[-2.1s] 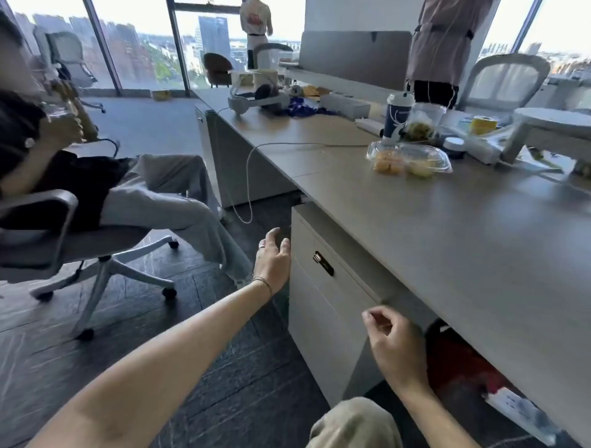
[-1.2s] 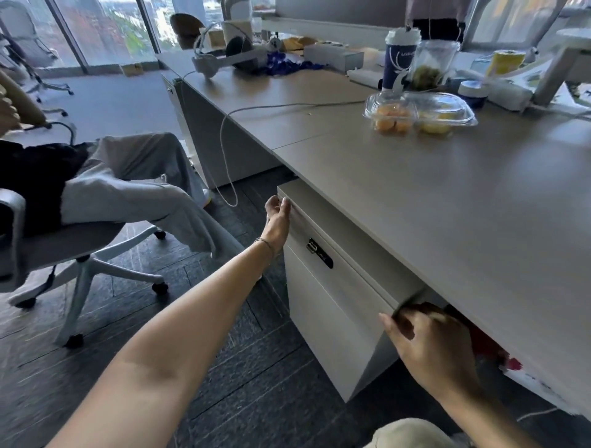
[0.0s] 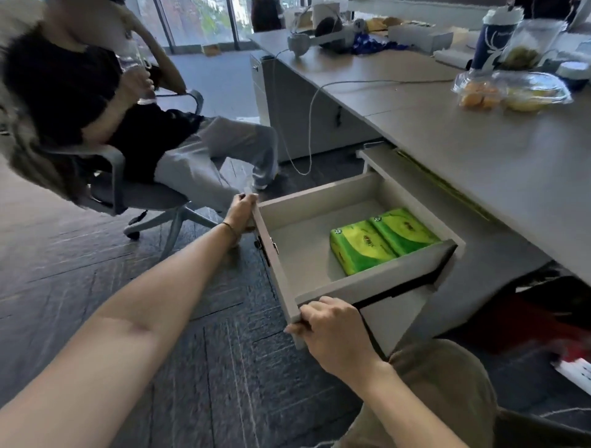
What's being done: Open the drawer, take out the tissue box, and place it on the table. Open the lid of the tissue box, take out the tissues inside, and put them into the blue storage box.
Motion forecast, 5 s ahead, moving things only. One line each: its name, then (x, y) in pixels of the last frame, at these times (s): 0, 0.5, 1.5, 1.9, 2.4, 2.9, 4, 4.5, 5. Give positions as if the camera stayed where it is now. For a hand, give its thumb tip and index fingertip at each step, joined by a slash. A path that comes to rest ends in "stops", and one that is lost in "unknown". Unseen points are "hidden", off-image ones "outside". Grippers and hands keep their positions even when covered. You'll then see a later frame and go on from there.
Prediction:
white cabinet drawer: (342, 245) (336, 258) (336, 258) (336, 258) (336, 258) (336, 258) (336, 258) hidden hidden
green tissue pack: (404, 231) (404, 231) (361, 222) (360, 201) (377, 171) (542, 107) outside stops
green tissue pack: (362, 248) (362, 248) (314, 240) (314, 247) (328, 244) (411, 150) (462, 149) stops
left hand: (256, 196)/(255, 202) (298, 206)/(299, 178) (299, 262)/(330, 232) (293, 265)/(333, 231) (319, 264)/(337, 215) (425, 178)/(412, 101) outside outside outside
right hand: (285, 322)/(306, 328) (321, 277)/(334, 294) (354, 247)/(358, 209) (351, 225)/(360, 189) (366, 199)/(380, 146) (510, 149)/(556, 55) outside outside outside

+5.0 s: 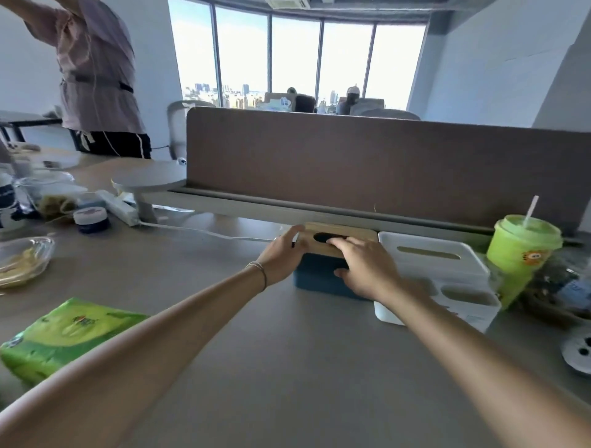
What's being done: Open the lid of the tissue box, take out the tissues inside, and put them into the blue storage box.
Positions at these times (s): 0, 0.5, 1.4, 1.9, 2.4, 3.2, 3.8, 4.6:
blue storage box: (328, 270) (314, 283) (291, 403) (286, 389) (297, 384) stops
slotted wooden lid: (336, 237) (322, 244) (289, 337) (286, 331) (304, 299) (482, 379) (500, 427) (512, 431)
left hand: (305, 241)/(307, 227) (286, 249)/(294, 234) (238, 304)/(246, 293) (242, 299)/(269, 311) (221, 265)/(247, 266) outside/(514, 349) outside/(504, 395) (320, 334)/(325, 284)
right hand: (336, 271)/(330, 239) (320, 280)/(311, 243) (272, 348)/(303, 386) (280, 329)/(304, 380) (303, 303)/(325, 363) (521, 402)/(532, 440) outside/(541, 431) (349, 354)/(342, 311)

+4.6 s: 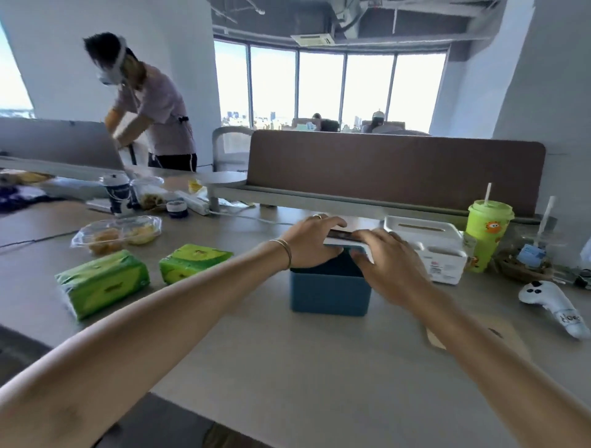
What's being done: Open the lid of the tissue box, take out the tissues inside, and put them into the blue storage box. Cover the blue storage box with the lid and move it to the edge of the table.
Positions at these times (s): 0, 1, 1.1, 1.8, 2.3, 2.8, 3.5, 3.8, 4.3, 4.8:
green tissue pack: (194, 263) (194, 263) (194, 263) (220, 245) (314, 226) (330, 263) (339, 272) (317, 271) stops
slotted wooden lid: (480, 336) (480, 336) (480, 336) (480, 336) (480, 336) (480, 336) (480, 336) (480, 336) (467, 335) (471, 312)
left hand: (340, 246)/(343, 224) (192, 238)/(194, 236) (192, 239)/(195, 236) (209, 217)/(212, 210) (304, 219)/(303, 198) (314, 288)/(319, 239) (352, 275)/(348, 255) (424, 296)/(426, 271) (456, 356)/(451, 302) (461, 326)/(461, 272)
right hand: (354, 246)/(352, 233) (203, 264)/(214, 243) (198, 271)/(213, 241) (216, 250)/(223, 207) (326, 241)/(322, 195) (346, 278)/(335, 245) (358, 258)/(349, 250) (452, 286)/(441, 278) (505, 335)/(493, 316) (494, 320)/(484, 274)

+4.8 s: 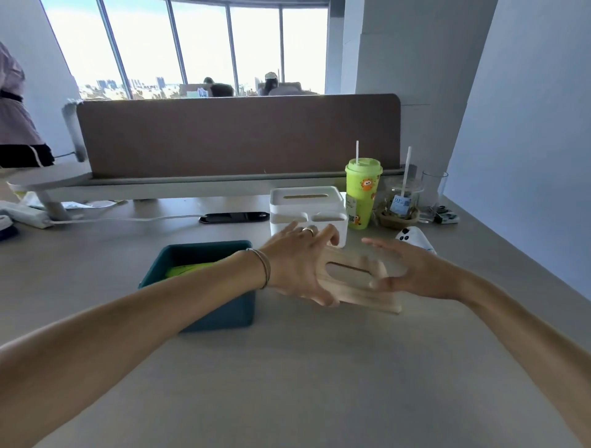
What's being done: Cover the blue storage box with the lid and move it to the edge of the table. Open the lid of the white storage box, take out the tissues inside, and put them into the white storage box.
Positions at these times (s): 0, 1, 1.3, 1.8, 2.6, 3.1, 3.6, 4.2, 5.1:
blue storage box: (201, 286) (201, 286) (201, 286) (201, 286) (201, 286) (187, 281) (124, 229) (117, 228) (118, 226)
slotted wooden lid: (356, 276) (207, 259) (204, 262) (202, 262) (206, 262) (189, 246) (123, 202) (114, 205) (113, 205)
left hand: (339, 302)/(337, 243) (173, 290)/(187, 231) (170, 290)/(185, 233) (165, 289)/(184, 236) (172, 284)/(184, 244) (154, 251)/(149, 237) (91, 204)/(89, 198) (86, 208)/(78, 197) (281, 205)/(279, 196)
right hand: (368, 286)/(360, 238) (232, 290)/(219, 224) (228, 292)/(216, 229) (223, 288)/(218, 241) (225, 289)/(219, 255) (191, 255)/(229, 217) (127, 206)/(162, 182) (116, 208)/(147, 185) (323, 208)/(331, 192)

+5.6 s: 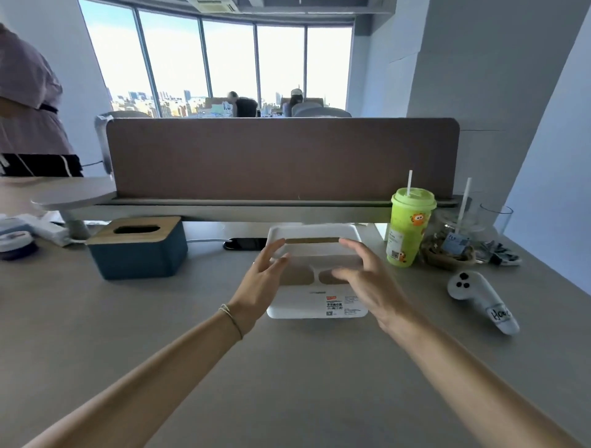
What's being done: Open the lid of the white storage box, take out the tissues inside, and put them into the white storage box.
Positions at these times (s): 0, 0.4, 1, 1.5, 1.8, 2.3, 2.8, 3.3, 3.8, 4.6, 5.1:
white storage box: (317, 280) (278, 329) (272, 330) stops
slotted white plastic lid: (316, 253) (279, 293) (278, 295) (275, 298) (271, 296) (273, 295) (274, 295) (272, 294) (265, 299) (448, 342) (432, 363)
left hand: (288, 254)/(288, 239) (250, 306)/(250, 282) (269, 353)/(282, 282) (269, 351)/(282, 270) (268, 338)/(255, 326) (266, 344)/(256, 336) (269, 347)/(254, 331) (258, 329)/(240, 339) (250, 304)/(241, 323) (429, 348)/(413, 346) (427, 397)/(411, 389)
right hand: (328, 271)/(335, 238) (283, 334)/(298, 285) (301, 354)/(277, 278) (301, 358)/(273, 284) (290, 341)/(295, 318) (290, 342)/(290, 325) (293, 341)/(292, 323) (301, 334)/(309, 335) (289, 325)/(293, 335) (459, 363)/(461, 371) (462, 415)/(447, 393)

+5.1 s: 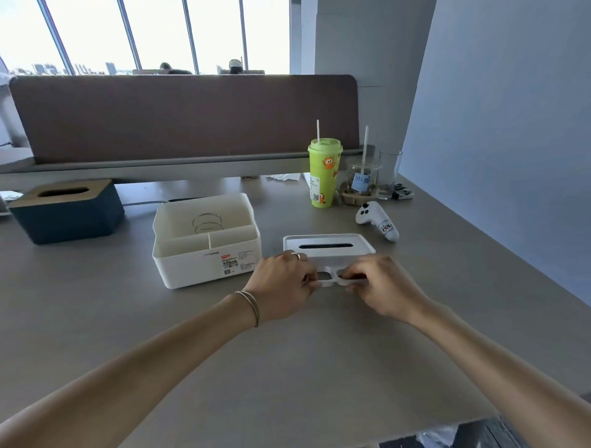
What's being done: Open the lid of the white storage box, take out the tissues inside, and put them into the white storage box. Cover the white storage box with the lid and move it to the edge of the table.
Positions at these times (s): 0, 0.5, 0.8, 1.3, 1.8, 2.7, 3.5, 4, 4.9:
green tissue pack: outside outside outside outside outside outside (199, 198) (197, 210) (194, 214)
left hand: (323, 277)/(315, 277) (263, 246)/(262, 225) (163, 245)/(161, 222) outside outside outside (194, 219)/(190, 176) (198, 222)/(192, 192) (316, 262)/(323, 239)
right hand: (349, 287)/(341, 277) (290, 240)/(280, 217) (193, 238)/(181, 216) outside outside outside (215, 220)/(213, 177) (208, 214)/(214, 197) (343, 250)/(336, 235)

